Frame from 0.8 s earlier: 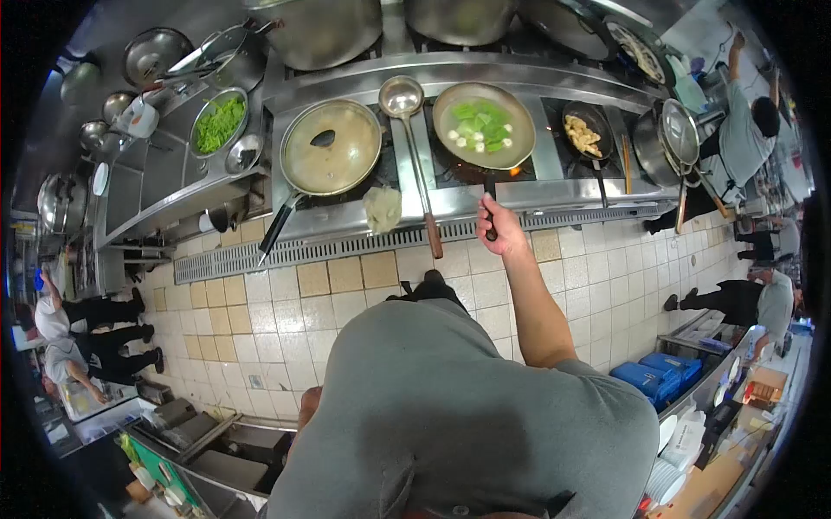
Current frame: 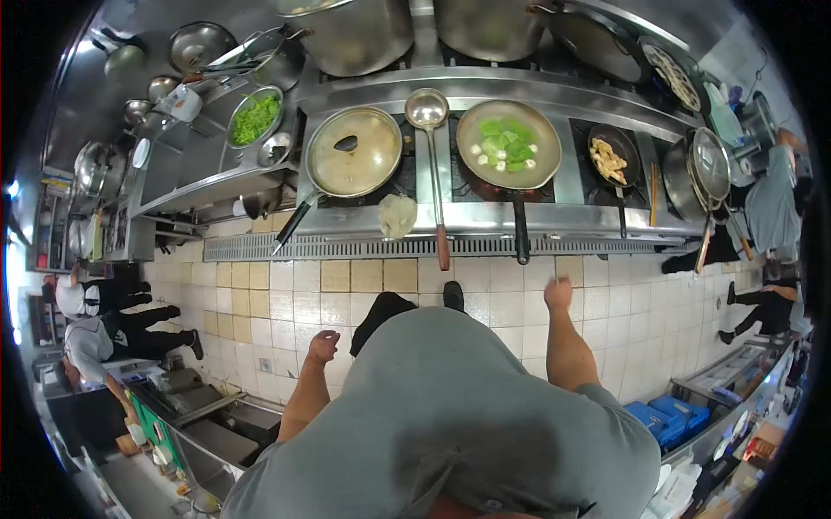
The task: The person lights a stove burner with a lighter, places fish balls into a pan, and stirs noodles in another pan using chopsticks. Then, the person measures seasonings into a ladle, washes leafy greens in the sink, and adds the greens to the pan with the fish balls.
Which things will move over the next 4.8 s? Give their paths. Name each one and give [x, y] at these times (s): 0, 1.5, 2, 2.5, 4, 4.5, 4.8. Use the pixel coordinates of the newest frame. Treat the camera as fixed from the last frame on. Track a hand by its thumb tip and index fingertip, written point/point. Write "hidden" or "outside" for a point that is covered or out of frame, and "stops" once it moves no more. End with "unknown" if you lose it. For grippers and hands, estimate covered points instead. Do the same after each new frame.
glass pan lid with black knob: [353, 151] [352, 142] outside hidden [445, 25] stops
left hand: [339, 330]/[336, 330] [346, 135]/[350, 119] outside unknown
right hand: [553, 277]/[558, 277] [481, 331]/[479, 337] [498, 295]/[497, 297] unknown

